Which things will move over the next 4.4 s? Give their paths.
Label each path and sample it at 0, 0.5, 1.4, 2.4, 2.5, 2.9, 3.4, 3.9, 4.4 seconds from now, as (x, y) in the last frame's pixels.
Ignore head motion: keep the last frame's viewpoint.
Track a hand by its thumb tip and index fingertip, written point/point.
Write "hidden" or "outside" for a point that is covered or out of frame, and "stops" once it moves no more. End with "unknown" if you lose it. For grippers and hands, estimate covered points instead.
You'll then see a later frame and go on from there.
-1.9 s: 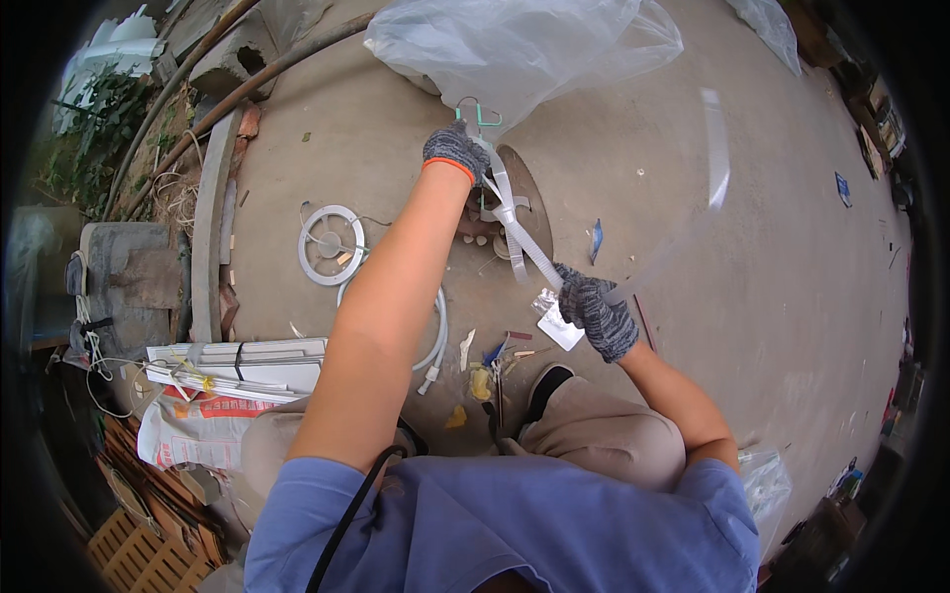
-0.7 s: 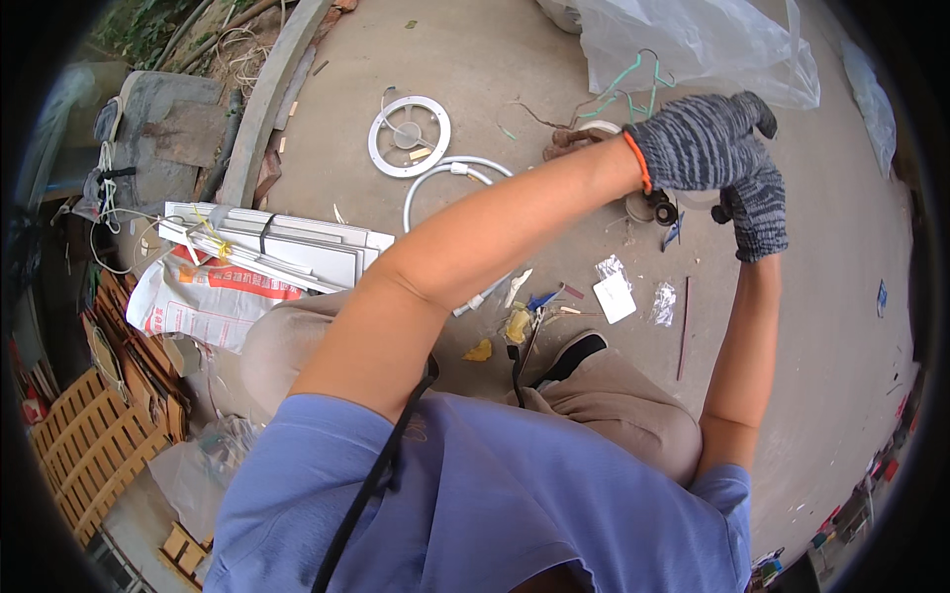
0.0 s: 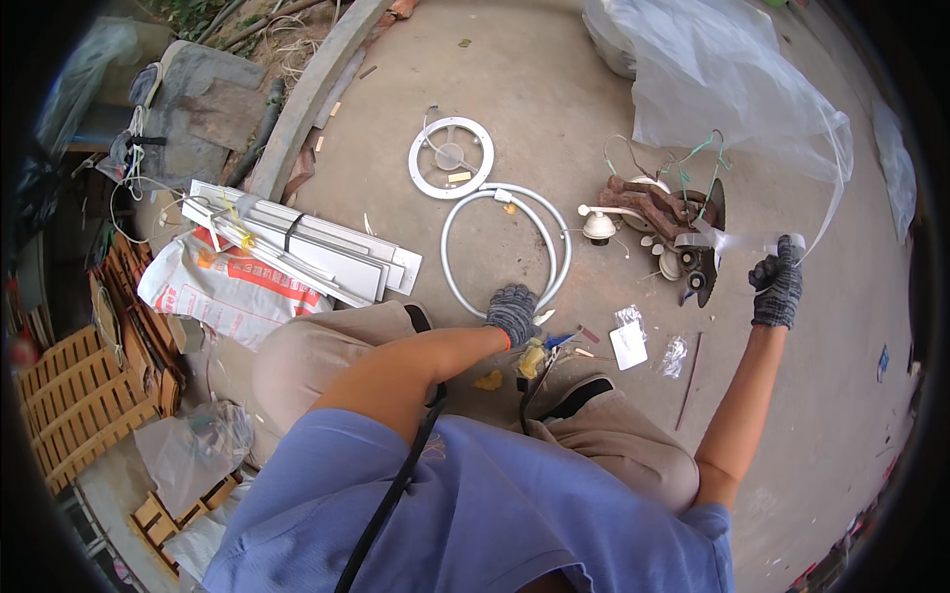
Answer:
white plastic strap: (750, 242) (740, 238) (729, 203) (715, 197) (711, 192) (707, 198) (697, 170) stops
coiled grey-white hose: (506, 252) (505, 234) (484, 203) (456, 137) (461, 143) (463, 138) (405, 166) (219, 262) (131, 288)
white ring-shaped lamp plate: (450, 157) (450, 157) (450, 157) (450, 157) (450, 157) (444, 158) (374, 179) (147, 285) (85, 306)
left hand: (537, 329)/(531, 302) (492, 287)/(497, 266) (454, 180)/(458, 173) (413, 156)/(408, 158) (418, 173)/(403, 173) (426, 168)/(416, 169) (381, 193)/(385, 194) (209, 298)/(216, 299) (141, 308)/(157, 316)
right hand: (784, 235)/(780, 250) (781, 238)/(777, 247) (776, 231)/(772, 235) (776, 232)/(770, 238) (776, 231)/(770, 237) (773, 239)/(766, 241) (773, 250)/(746, 266) (778, 283)/(746, 297) (746, 128)/(737, 183)

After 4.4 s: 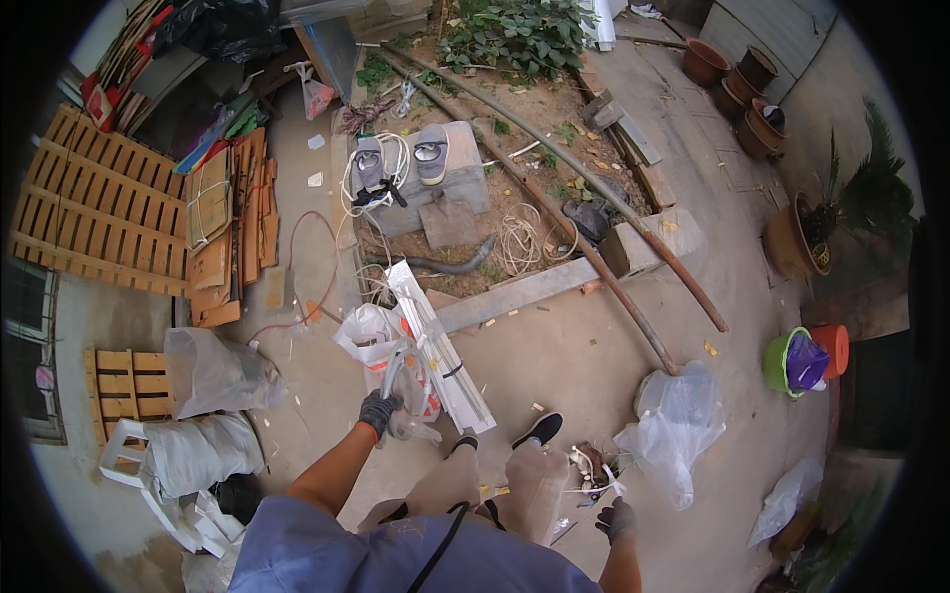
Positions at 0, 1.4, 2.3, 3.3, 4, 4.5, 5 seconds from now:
coiled grey-white hose: (404, 388) (432, 283) (451, 217) (455, 174) (435, 289) (438, 304) (446, 307)
white ring-shaped lamp plate: (411, 415) (445, 280) (465, 210) (454, 171) hidden hidden hidden
long white flexible pipe: (517, 153) (517, 153) (517, 153) (517, 153) (428, 196) (412, 200) (391, 166)
left hand: (400, 399)/(395, 398) (417, 294)/(416, 299) (442, 228)/(434, 235) (439, 188)/(430, 191) (435, 288)/(423, 295) (437, 302)/(422, 313) (448, 307)/(434, 321)
right hand: (620, 498)/(611, 502) (666, 312)/(667, 319) (671, 276)/(670, 281) (573, 180)/(571, 181) (475, 178)/(476, 179) (479, 185)/(480, 186) (464, 168)/(469, 171)

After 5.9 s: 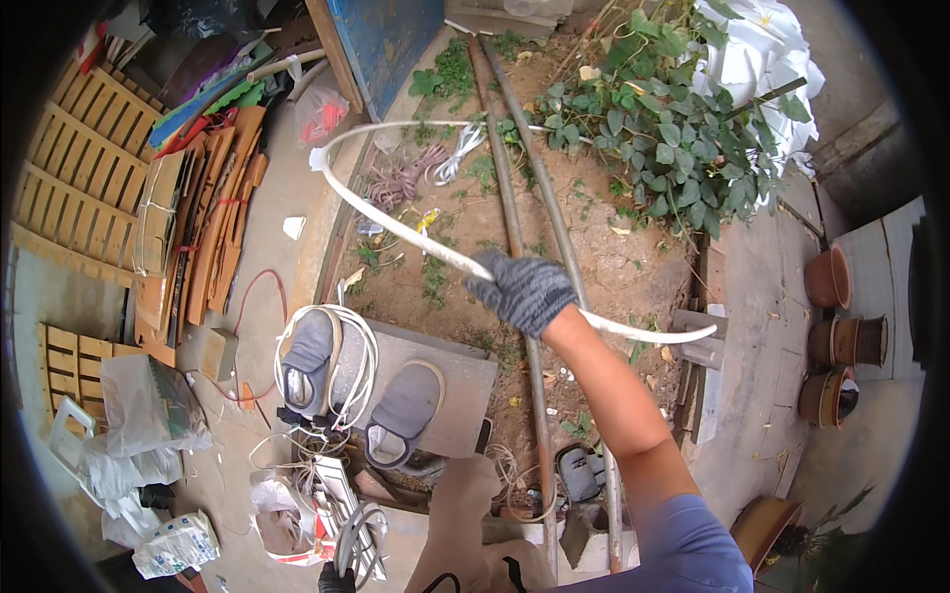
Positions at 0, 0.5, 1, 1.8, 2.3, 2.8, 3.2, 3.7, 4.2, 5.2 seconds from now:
coiled grey-white hose: (361, 541) (332, 506) (326, 543) outside outside (246, 567) (220, 533) (257, 529) outside outside
white ring-shaped lamp plate: hidden hidden hidden outside outside (251, 571) (222, 537) (257, 532) outside outside
long white flexible pipe: (349, 193) outside hidden outside outside outside hidden hidden hidden hidden
left hand: (350, 569)/(334, 565) (323, 576)/(312, 572) outside outside outside outside (189, 576)/(186, 571) (218, 591)/(211, 579) outside unknown
right hand: (472, 285)/(483, 264) outside/(642, 579) unknown

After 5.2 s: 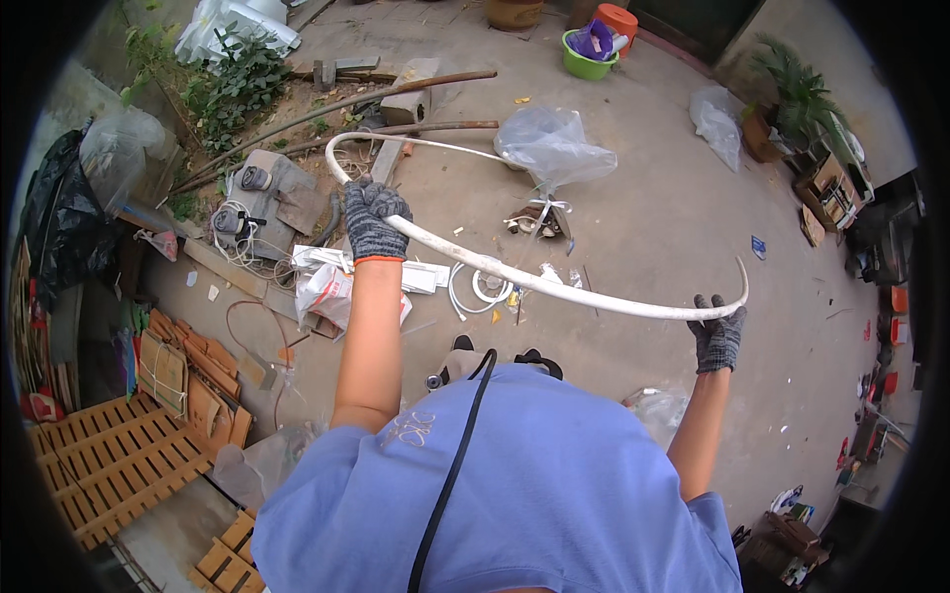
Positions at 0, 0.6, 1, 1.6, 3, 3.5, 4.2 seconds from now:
long white flexible pipe: (430, 240) (538, 317) (637, 325) (713, 144) (775, 261) (754, 243) (767, 189)
left hand: (349, 180)/(363, 182) (377, 257)/(390, 262) (461, 303)/(454, 306) (468, 88)/(445, 50) (691, 126)/(689, 76) (489, 110)/(482, 89) (408, 88)/(428, 106)
right hand: (717, 301)/(733, 297) (754, 252)/(738, 244) (753, 120)/(747, 121) (726, 169)/(733, 167) (753, 267)/(753, 274) (727, 217)/(735, 214) (722, 204)/(717, 209)

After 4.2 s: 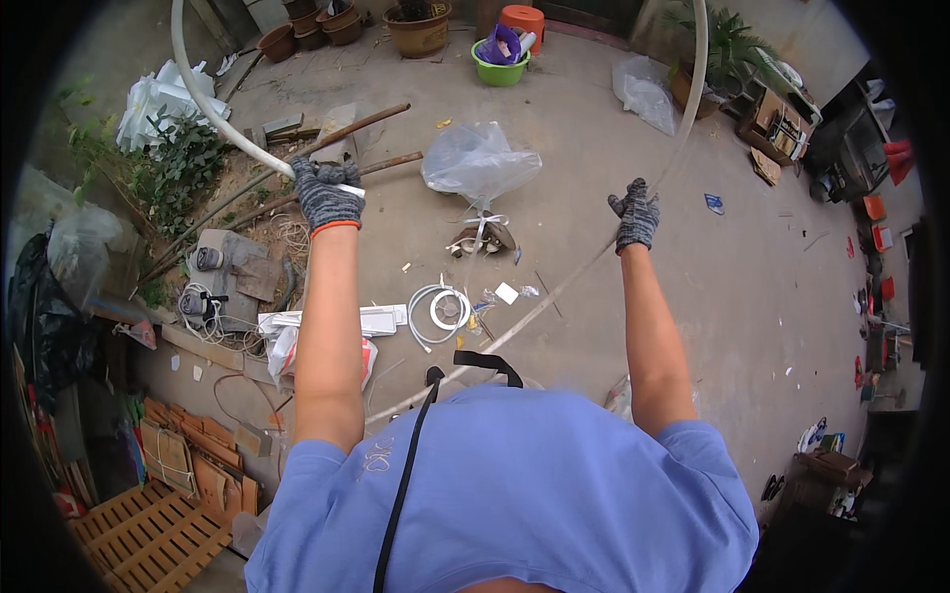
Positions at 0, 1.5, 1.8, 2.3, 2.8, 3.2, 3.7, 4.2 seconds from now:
long white flexible pipe: (675, 148) (464, 283) (470, 285) (325, 217) (280, 172) (423, 144) (390, 122) (420, 124)
left hand: (294, 159)/(313, 171) (394, 202)/(367, 171) (407, 214)/(420, 176) (318, 259)/(306, 235) (294, 246)/(280, 225) (280, 198)/(273, 188) (273, 190)/(267, 195) (300, 201)/(296, 208)
right hand: (639, 178)/(638, 184) (488, 198)/(482, 159) (493, 162)/(491, 157) (646, 100)/(645, 84) (667, 115)/(674, 119) (582, 143)/(582, 148) (546, 146)/(538, 152) (555, 95)/(538, 101)

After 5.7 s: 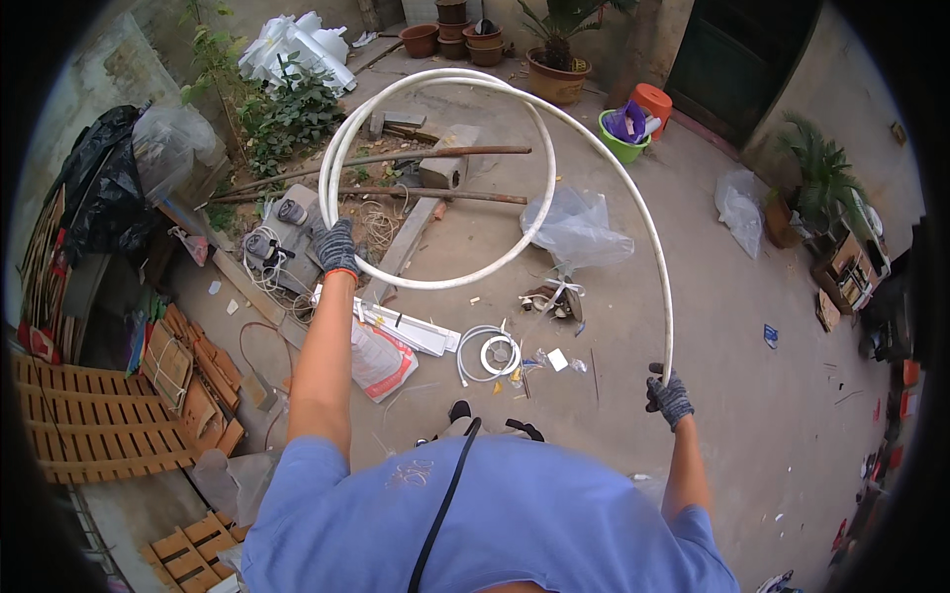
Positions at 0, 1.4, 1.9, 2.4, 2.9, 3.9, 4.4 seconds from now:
long white flexible pipe: (445, 178) (530, 183) (533, 208) (545, 246) (530, 249) (514, 225) (490, 229)
left hand: (342, 217)/(336, 220) (460, 265)/(447, 269) (469, 283)/(462, 288) (463, 277)/(470, 286) (454, 279)/(460, 294) (459, 248)/(459, 262) (420, 237)/(419, 249)
right hand: (649, 381)/(652, 369) (560, 272)/(551, 273) (571, 266)/(565, 277) (609, 286)/(601, 303) (580, 292)/(576, 294) (522, 334)/(515, 337) (524, 366)/(550, 325)

